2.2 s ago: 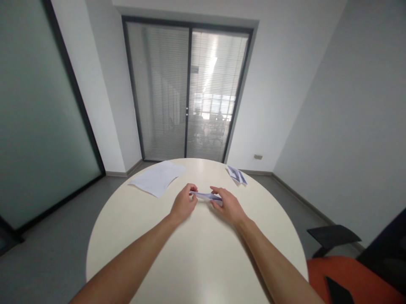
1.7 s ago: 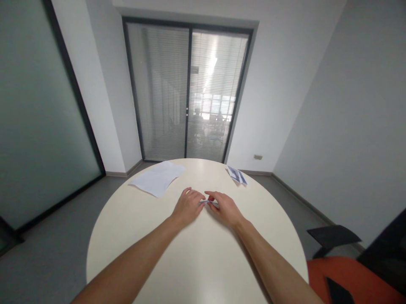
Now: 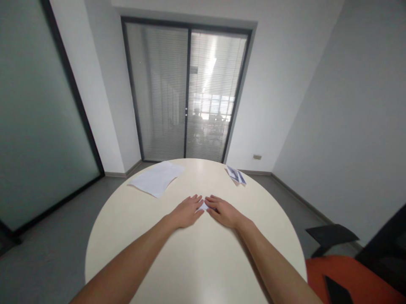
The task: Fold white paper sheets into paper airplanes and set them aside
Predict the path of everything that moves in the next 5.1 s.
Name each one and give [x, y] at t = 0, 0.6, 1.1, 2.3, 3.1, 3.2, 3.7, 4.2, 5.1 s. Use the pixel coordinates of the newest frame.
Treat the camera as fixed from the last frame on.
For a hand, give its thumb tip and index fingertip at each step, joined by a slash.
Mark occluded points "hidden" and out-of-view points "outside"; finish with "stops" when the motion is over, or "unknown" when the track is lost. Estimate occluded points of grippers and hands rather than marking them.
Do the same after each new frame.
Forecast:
white folded paper airplane: [204, 205] [205, 205] [206, 206] [206, 202] [206, 201] [207, 199] [218, 181] [227, 174] [231, 171]
left hand: [203, 211]/[205, 202] [200, 206]/[199, 192] [203, 210]/[205, 202] [203, 210]/[203, 199] [204, 208]/[205, 197] [203, 206]/[203, 193] [200, 209]/[199, 191] stops
right hand: [208, 210]/[201, 206] [212, 211]/[208, 205] [213, 214]/[208, 206] [219, 206]/[212, 205] [216, 205]/[212, 207] [217, 202]/[213, 203] [230, 184]/[230, 184] [238, 174]/[238, 174] [231, 180]/[228, 172]

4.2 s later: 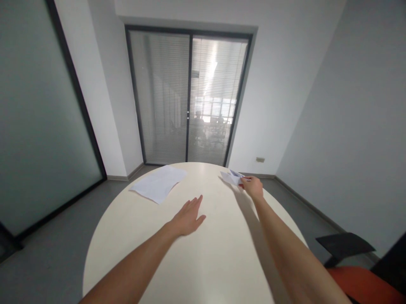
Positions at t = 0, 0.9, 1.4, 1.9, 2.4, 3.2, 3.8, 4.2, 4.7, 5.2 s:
white paper sheet: [159, 183] [159, 183] [159, 183] [159, 183] [159, 184] [204, 206] [209, 216] [216, 230] [212, 237] [210, 240]
right hand: [242, 179]/[243, 179] [235, 185]/[232, 177] [234, 189]/[232, 183] [232, 189]/[231, 186] [225, 195]/[225, 198] [214, 203]/[212, 195] [210, 216]/[208, 203] [213, 211]/[212, 201] [204, 225]/[201, 208] [207, 216]/[209, 201]

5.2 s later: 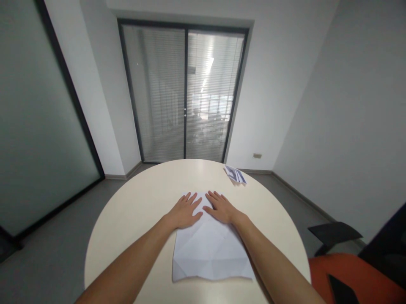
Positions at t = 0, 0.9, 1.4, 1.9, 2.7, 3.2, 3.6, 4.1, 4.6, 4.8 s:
white paper sheet: [207, 231] [204, 224] [209, 218] [205, 215] [196, 202] [210, 223] [207, 226] [208, 211] [198, 204] [199, 204]
left hand: [201, 213]/[201, 199] [203, 214]/[203, 202] [202, 213]/[203, 201] [203, 211]/[202, 199] [193, 203]/[189, 192] [203, 217]/[207, 206] [205, 219]/[211, 210] [208, 219]/[204, 201] [203, 210]/[196, 196] [202, 208]/[195, 196]
right hand: [204, 208]/[206, 195] [207, 204]/[210, 192] [202, 201]/[200, 193] [214, 199]/[219, 191] [195, 220]/[198, 199] [204, 204]/[201, 196] [207, 202]/[207, 194] [214, 198]/[219, 191] [212, 196]/[217, 187] [206, 203]/[212, 192]

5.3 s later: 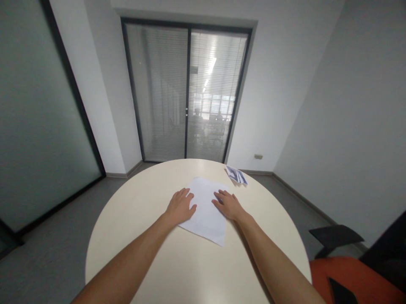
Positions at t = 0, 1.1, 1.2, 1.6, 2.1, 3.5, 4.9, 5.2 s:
white paper sheet: [206, 208] [204, 207] [204, 207] [203, 207] [203, 207] [203, 204] [206, 192] [207, 201]
left hand: [195, 205]/[194, 197] [194, 206]/[195, 198] [194, 206]/[195, 198] [193, 205]/[194, 197] [192, 205]/[194, 197] [189, 194]/[190, 195] [187, 195]/[194, 195] [194, 208]/[196, 209]
right hand: [213, 201]/[214, 194] [215, 208]/[214, 198] [216, 207]/[215, 198] [219, 205]/[217, 200] [219, 207]/[219, 198] [224, 195]/[222, 197] [227, 197]/[224, 195] [230, 197]/[223, 198]

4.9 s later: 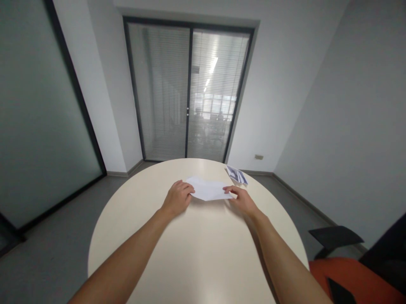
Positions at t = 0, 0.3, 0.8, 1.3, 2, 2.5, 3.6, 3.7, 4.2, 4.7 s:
white paper sheet: [208, 191] [208, 200] [208, 206] [206, 209] [200, 206] [203, 204] stops
left hand: [189, 194]/[196, 194] [196, 206]/[198, 208] [199, 206]/[201, 193] [202, 210]/[202, 198] [191, 198]/[193, 192] [198, 207]/[200, 196] [201, 204]/[200, 195] [199, 203]/[198, 194] [201, 201]/[203, 192] [193, 200]/[194, 194]
right hand: [229, 197]/[225, 194] [231, 196]/[224, 197] [218, 198]/[214, 197] [209, 204]/[209, 193] [206, 209]/[204, 196] [205, 211]/[205, 196] [207, 204]/[213, 192] [209, 202]/[216, 191] [211, 200]/[217, 191] [213, 203]/[211, 195]

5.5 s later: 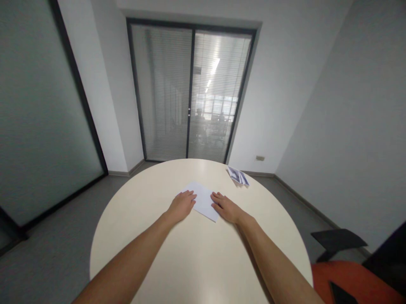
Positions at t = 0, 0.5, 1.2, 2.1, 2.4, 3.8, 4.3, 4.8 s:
left hand: [194, 201]/[197, 196] [204, 214]/[207, 208] [201, 204]/[199, 207] [201, 206]/[201, 208] [201, 205]/[200, 207] [201, 206]/[205, 202] stops
right hand: [212, 205]/[209, 196] [221, 200]/[215, 197] [213, 200]/[215, 209] [214, 202]/[217, 209] [213, 201]/[216, 208] [212, 201]/[208, 198] stops

